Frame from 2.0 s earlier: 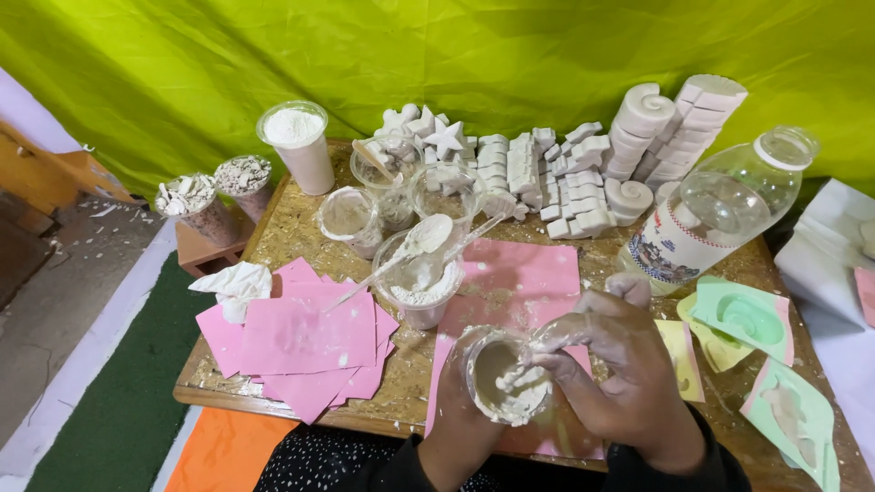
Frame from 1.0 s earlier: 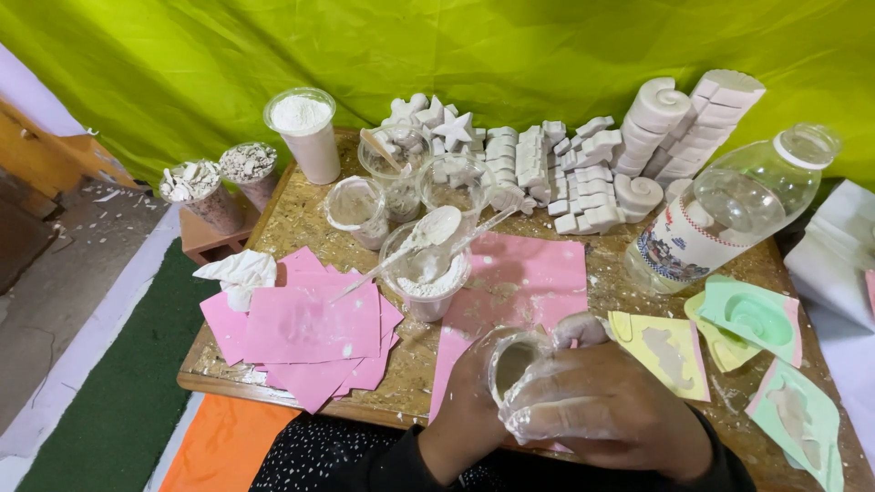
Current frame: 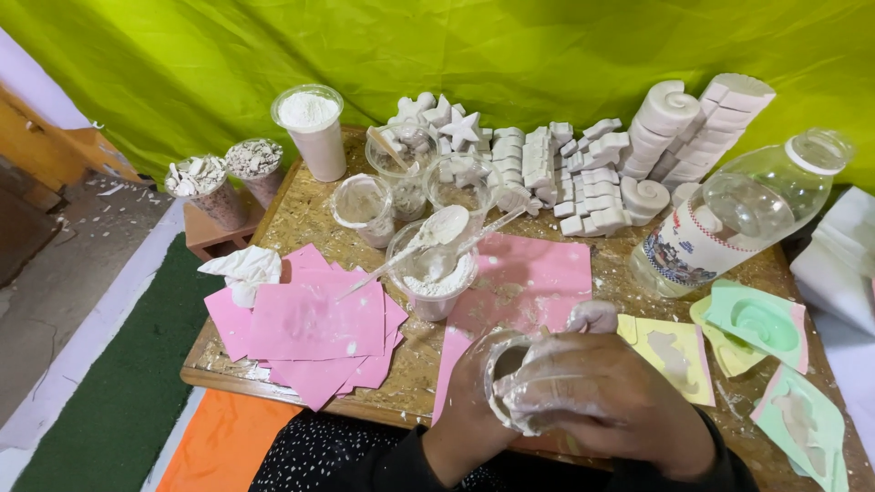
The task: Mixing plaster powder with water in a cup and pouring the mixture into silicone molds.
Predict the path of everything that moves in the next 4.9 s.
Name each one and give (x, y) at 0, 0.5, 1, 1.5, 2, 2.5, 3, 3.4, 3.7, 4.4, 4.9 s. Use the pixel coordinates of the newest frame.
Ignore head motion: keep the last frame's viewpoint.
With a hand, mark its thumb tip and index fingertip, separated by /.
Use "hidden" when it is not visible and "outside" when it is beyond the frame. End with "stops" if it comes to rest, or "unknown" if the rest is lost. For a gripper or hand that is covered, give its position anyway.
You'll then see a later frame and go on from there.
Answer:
small plastic mixing cup: (518, 380) (514, 373) (521, 374) (520, 387) (505, 356) (503, 349) (498, 345) (493, 341) stops
plaster-coated stirring stick: (509, 385) (510, 375) (523, 369) (538, 363) (518, 385) (523, 362) (526, 371) (520, 365) stops
clear plastic spoon: (485, 231) (485, 231) (485, 231) (485, 231) (485, 231) (485, 231) (485, 231) (464, 264) (474, 261) (500, 252) (528, 308)
left hand: (554, 400)/(533, 346) (549, 385)/(520, 340) (544, 382)/(529, 342) (537, 394)/(500, 340) (520, 366)/(490, 328) (530, 360)/(512, 324) (527, 359)/(494, 301) (521, 352)/(494, 302) (519, 344)/(491, 298) (526, 349)/(478, 299) (537, 349)/(485, 297)
right hand: (537, 424)/(514, 405) (525, 391)/(511, 373) (516, 392)/(513, 371) (561, 362)/(561, 352) (526, 394)/(526, 377) (525, 356)/(525, 328) (535, 317)/(565, 197) (494, 251)/(475, 256) (512, 237)/(503, 270) (579, 217)/(567, 244) (581, 271)/(559, 296)

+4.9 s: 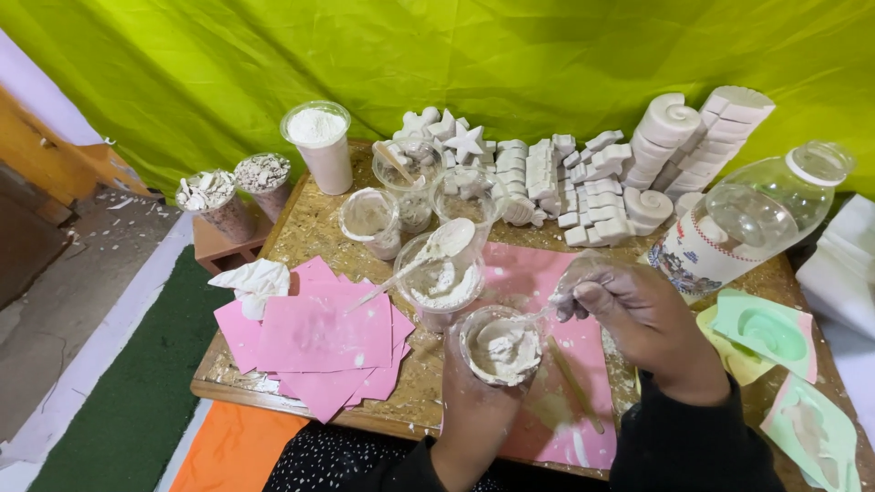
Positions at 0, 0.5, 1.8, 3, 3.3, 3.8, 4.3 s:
small plastic mixing cup: (499, 347) (502, 353) (503, 356) (506, 355) (514, 359) (506, 362) (503, 359)
plaster-coated stirring stick: (524, 372) (531, 379) (512, 373) (518, 355) (524, 373) (516, 366) (508, 368)
clear plastic spoon: (535, 318) (497, 280) stops
left hand: (544, 359)/(491, 307) (538, 361)/(500, 311) (542, 377)/(505, 318) (535, 372)/(511, 326) (547, 375)/(529, 328) (542, 376)/(513, 323) (532, 370)/(510, 324)
right hand: (586, 281)/(564, 306) (530, 284)/(533, 233) (513, 377)/(510, 369) (510, 349)/(502, 330) (500, 363)/(495, 341) (506, 358)/(496, 346) (503, 360)/(500, 358)

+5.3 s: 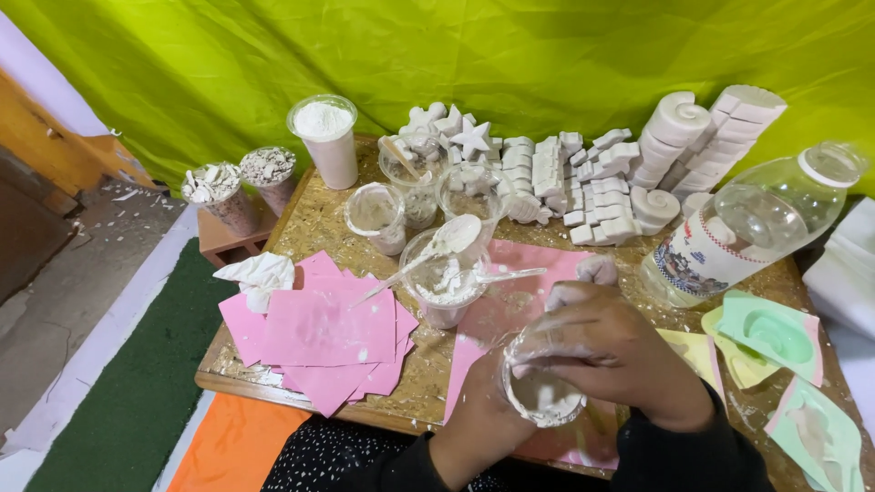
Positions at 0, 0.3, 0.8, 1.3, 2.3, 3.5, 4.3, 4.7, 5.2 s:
small plastic mixing cup: (540, 383) (538, 385) (526, 372) (492, 356) (508, 365) (513, 357) (515, 358) (496, 358) (500, 357)
plaster-coated stirring stick: (533, 383) (532, 379) (530, 373) (508, 365) hidden (527, 352) (530, 354) (513, 371) (514, 367)
left hand: (564, 388)/(550, 335) (566, 402)/(548, 345) (561, 382)/(542, 346) (533, 366)/(505, 333) (542, 371)/(518, 327) (536, 359)/(517, 326) (535, 359)/(522, 323) (529, 362)/(502, 319) (538, 363)/(513, 325)
right hand: (524, 368)/(511, 356) (538, 410)/(527, 407) (526, 355)/(513, 347) (517, 367)/(511, 360) (503, 365)/(494, 356) (516, 336)/(519, 319) (528, 332)/(528, 312) (518, 381)/(510, 373) (514, 354)/(503, 353)

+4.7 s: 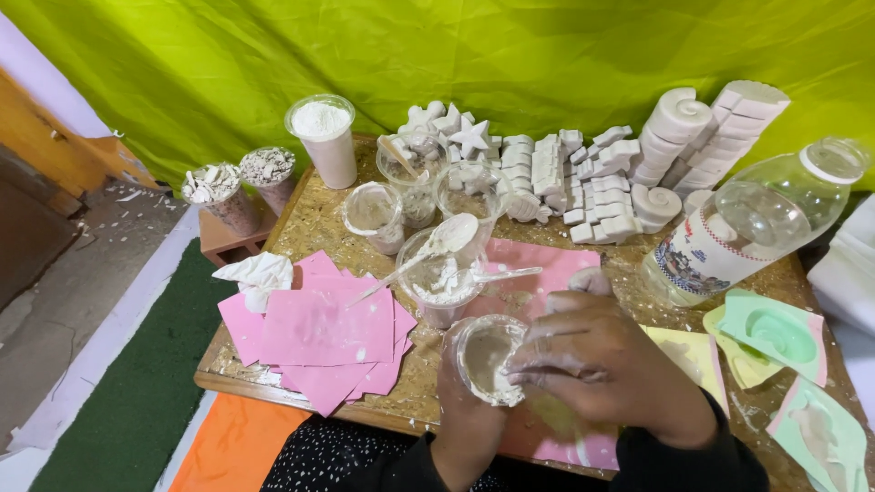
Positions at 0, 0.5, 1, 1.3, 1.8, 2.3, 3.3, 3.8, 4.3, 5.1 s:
small plastic mixing cup: (491, 359) (496, 358) (500, 359) (504, 372) (500, 366) (495, 361) (524, 365) (503, 358) (505, 360) (516, 367)
plaster-coated stirring stick: (506, 373) (508, 369) (511, 366) (510, 370) (509, 376) (503, 372) (553, 371) (539, 362) (551, 370) (560, 372)
green silicone spiral mold: (775, 335) (775, 335) (775, 335) (775, 335) (775, 335) (775, 335) (775, 333) (782, 340) (544, 405) (549, 407)
left hand: (524, 364)/(497, 321) (533, 365)/(509, 327) (530, 367)/(510, 325) (525, 373)/(494, 335) (522, 366)/(500, 331) (531, 369)/(509, 330) (562, 388)/(537, 336) (539, 378)/(516, 327) (487, 379)/(500, 322) (487, 370)/(533, 331)
right hand: (511, 384)/(503, 375) (508, 356)/(498, 355) (505, 352)/(502, 343) (502, 369)/(499, 354) (508, 370)/(502, 359) (493, 372)/(493, 365) (767, 354)/(790, 328) (813, 382)/(792, 360) (568, 426)/(568, 417) (592, 380)/(581, 370)

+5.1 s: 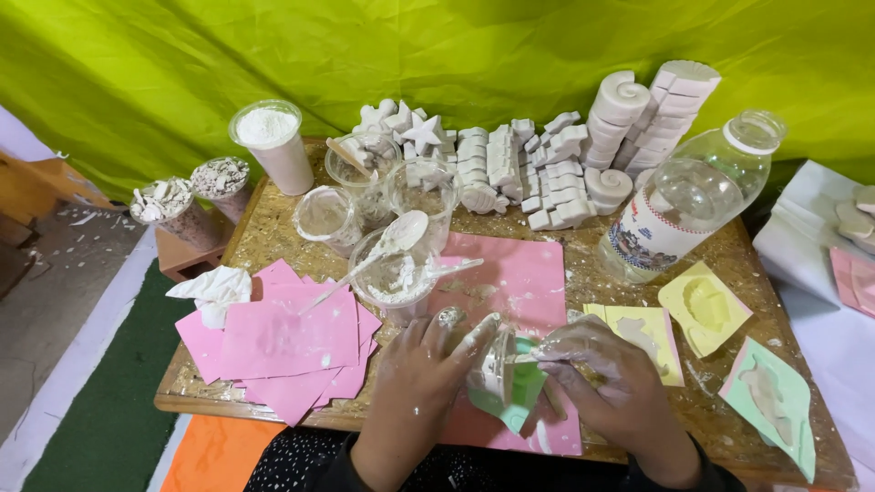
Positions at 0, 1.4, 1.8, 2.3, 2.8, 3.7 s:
small plastic mixing cup: (479, 358) (512, 363) stops
plaster-coated stirring stick: (520, 359) (550, 362) (557, 357) (557, 349) (572, 356) (554, 364)
left hand: (452, 363)/(491, 322) (481, 355)/(523, 328) (492, 356)/(521, 327) (491, 355)/(526, 333) (484, 353)/(521, 332) (457, 340)/(500, 322)
right hand: (550, 364)/(540, 356) (561, 359)/(560, 356) (573, 359)/(576, 362) (561, 355)/(564, 356) (601, 353)/(607, 360) (565, 376)/(563, 373)

